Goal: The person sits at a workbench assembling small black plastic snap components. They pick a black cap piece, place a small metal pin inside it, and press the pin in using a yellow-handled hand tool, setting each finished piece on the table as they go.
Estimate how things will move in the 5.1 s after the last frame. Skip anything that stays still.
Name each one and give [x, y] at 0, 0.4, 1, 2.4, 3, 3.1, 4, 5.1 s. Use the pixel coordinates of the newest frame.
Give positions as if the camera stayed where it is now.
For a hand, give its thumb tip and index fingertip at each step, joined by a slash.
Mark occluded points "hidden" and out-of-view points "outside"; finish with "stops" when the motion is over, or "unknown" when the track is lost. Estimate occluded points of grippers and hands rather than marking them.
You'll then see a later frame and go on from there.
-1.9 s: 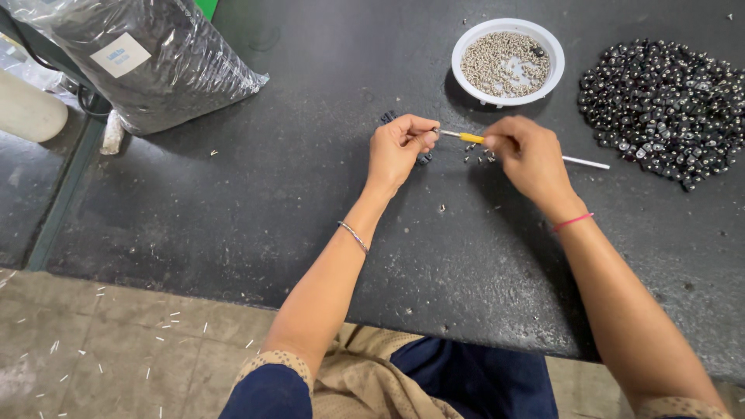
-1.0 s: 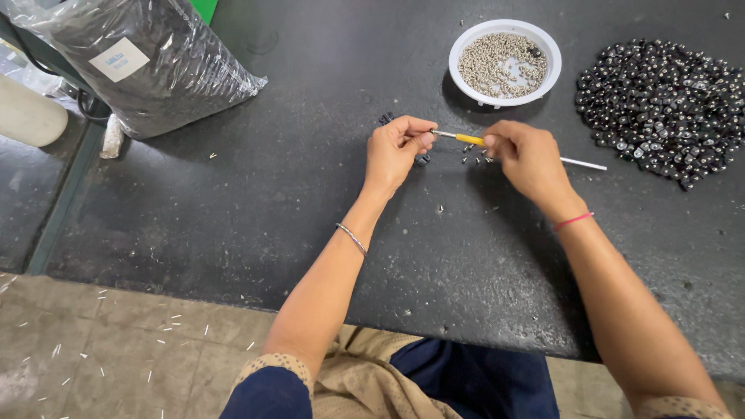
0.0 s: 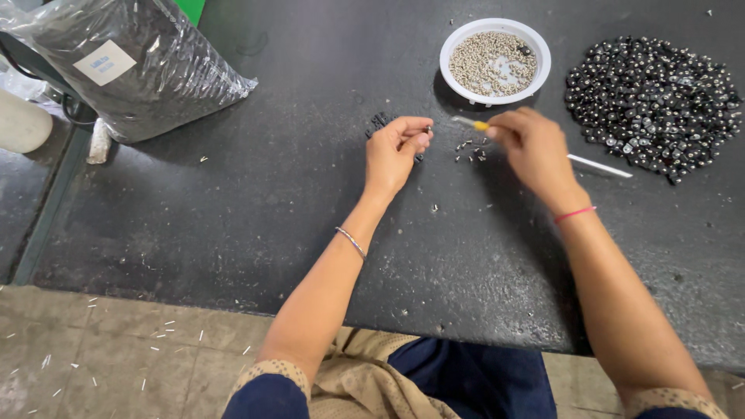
yellow-handled hand tool: [540, 145] [556, 144] stops
small black plastic cap: [426, 129] [446, 141] hidden hidden hidden hidden hidden hidden
small black plastic cap: hidden hidden hidden hidden hidden hidden [395, 104] [434, 134]
left hand: [423, 135]/[428, 122] [438, 147]/[437, 118] [438, 140]/[421, 103] [358, 126]/[362, 113] [372, 130]/[363, 124] [389, 121]/[380, 113] [391, 107]/[388, 100] [429, 145]/[428, 134]
right hand: [492, 133]/[491, 125] [473, 145]/[468, 132] [632, 84]/[638, 70] [512, 132]/[512, 129] [493, 125]/[493, 122] [489, 127]/[486, 121] [426, 183]/[409, 166] [466, 136]/[469, 135]

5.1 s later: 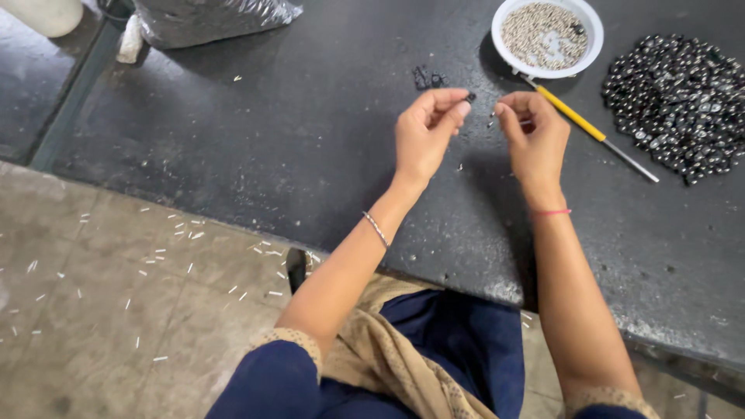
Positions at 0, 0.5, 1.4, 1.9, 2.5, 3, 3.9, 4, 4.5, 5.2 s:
small black plastic cap: [470, 98] [472, 115] [484, 129] [483, 130] [467, 116] [450, 106] [439, 110] [439, 108] [465, 112] [475, 122]
small metal pin: hidden hidden hidden hidden hidden hidden hidden [509, 124] [489, 111] hidden
left hand: [464, 108]/[464, 97] [464, 122]/[467, 110] [476, 134]/[473, 129] [475, 136]/[476, 128] [455, 118]/[461, 111] [448, 113]/[456, 110] [441, 113]/[446, 114] [443, 111]/[448, 111] [461, 121]/[460, 112] [472, 128]/[468, 123]
right hand: [501, 106]/[504, 106] [490, 119]/[496, 113] [491, 130]/[487, 122] [490, 130]/[489, 128] [557, 95]/[552, 92] [525, 132]/[527, 121] [516, 132]/[518, 122] [515, 132]/[517, 126] [492, 115]/[495, 111] [482, 122]/[488, 118]

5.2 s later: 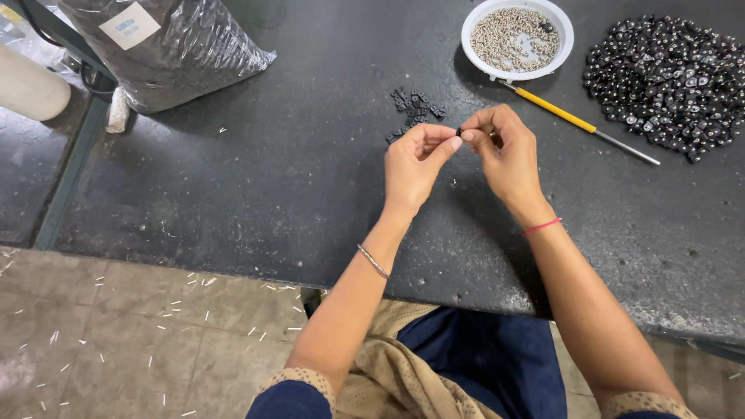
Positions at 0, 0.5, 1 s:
left hand: [458, 139]/[453, 135] [459, 145]/[456, 139] [448, 139]/[442, 124]

